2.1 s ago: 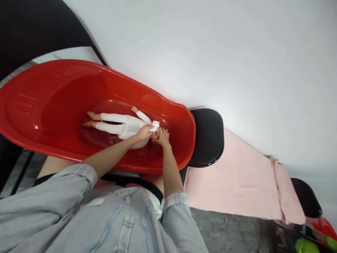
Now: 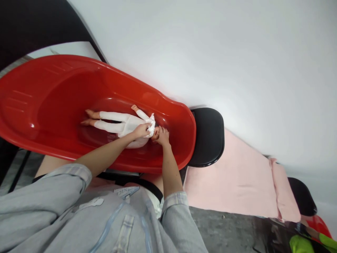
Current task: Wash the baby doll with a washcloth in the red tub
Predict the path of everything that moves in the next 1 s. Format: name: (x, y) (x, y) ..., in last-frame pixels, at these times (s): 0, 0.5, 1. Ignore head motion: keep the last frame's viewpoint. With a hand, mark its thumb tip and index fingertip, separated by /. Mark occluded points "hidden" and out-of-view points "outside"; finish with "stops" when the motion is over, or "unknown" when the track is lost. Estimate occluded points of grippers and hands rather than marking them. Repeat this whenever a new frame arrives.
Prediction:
white washcloth: (151, 126) (148, 141) (147, 121)
left hand: (150, 133)/(152, 129) (145, 147)/(147, 144) (145, 120)/(147, 115)

